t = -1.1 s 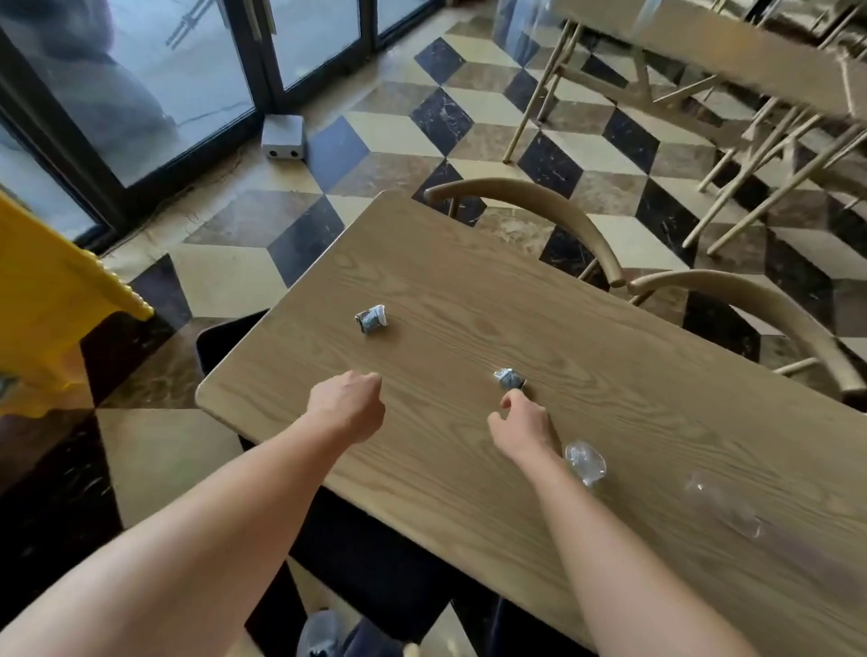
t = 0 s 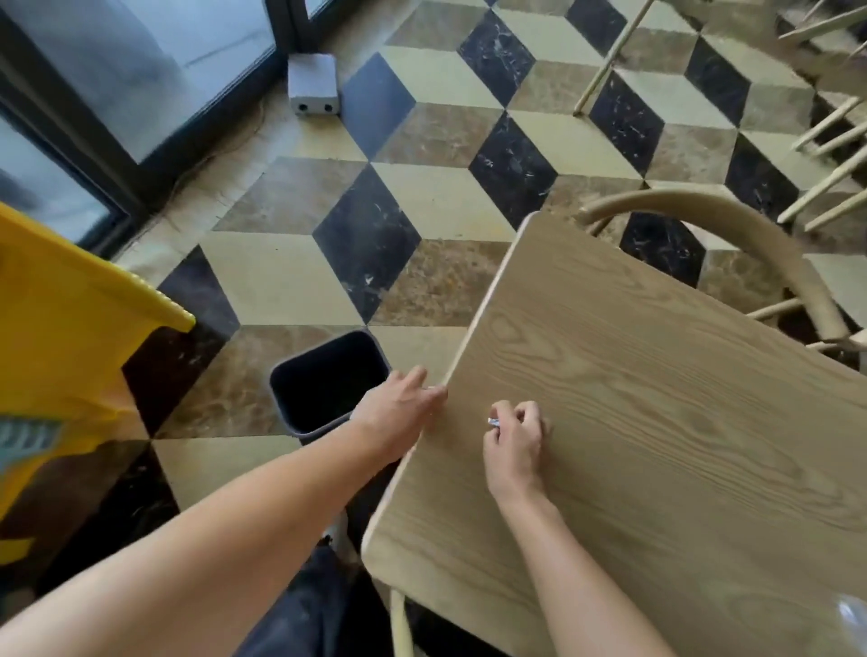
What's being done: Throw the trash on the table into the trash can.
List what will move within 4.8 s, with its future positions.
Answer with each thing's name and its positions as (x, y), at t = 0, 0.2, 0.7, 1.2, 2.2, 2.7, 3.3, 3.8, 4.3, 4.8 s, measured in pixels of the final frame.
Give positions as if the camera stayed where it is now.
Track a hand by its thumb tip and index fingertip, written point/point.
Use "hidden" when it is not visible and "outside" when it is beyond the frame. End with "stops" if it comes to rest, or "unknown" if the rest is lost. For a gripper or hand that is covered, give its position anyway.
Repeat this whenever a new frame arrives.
crumpled blue-white paper cup: (494, 423) (371, 384) (321, 330) hidden hidden hidden hidden hidden hidden hidden
long clear plastic wrapper: outside outside outside outside outside outside outside outside outside (258, 621)
left hand: (414, 407)/(436, 392) (300, 373)/(320, 358) (255, 344)/(278, 319) (248, 340)/(262, 326) (757, 656)/outside outside outside outside/(809, 638) (544, 632)/(554, 599) (130, 644)/(153, 586)
right hand: (503, 448)/(487, 430) (388, 388)/(378, 379) (337, 338)/(330, 320) (334, 335)/(333, 317) outside outside outside outside outside (301, 650)/(288, 616)

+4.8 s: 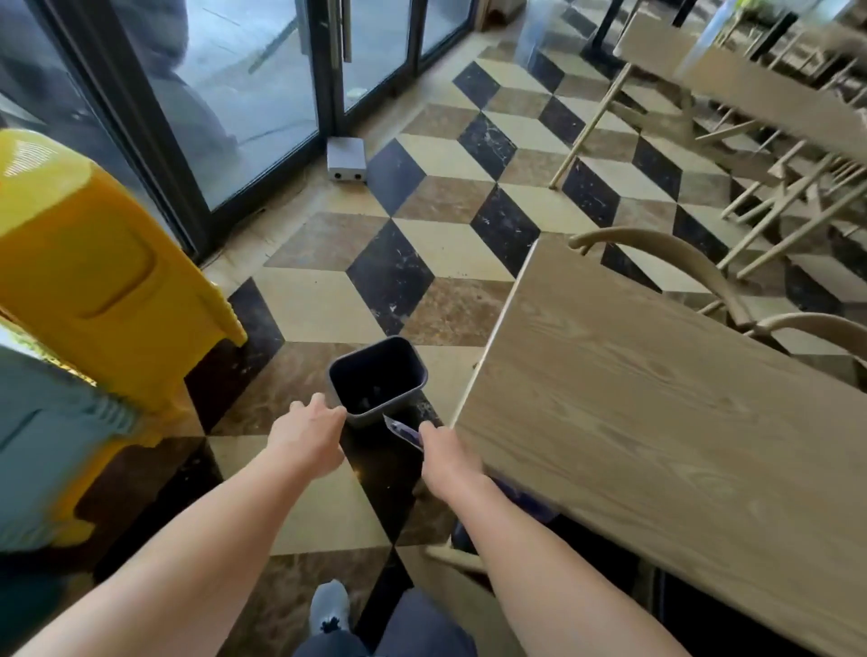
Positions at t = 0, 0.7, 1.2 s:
long clear plastic wrapper: (410, 435) (426, 336) (456, 323)
left hand: (337, 445)/(342, 420) (372, 344)/(370, 325) (376, 318)/(366, 308)
right hand: (434, 454)/(424, 438) (452, 345)/(441, 344) (428, 324)/(422, 320)

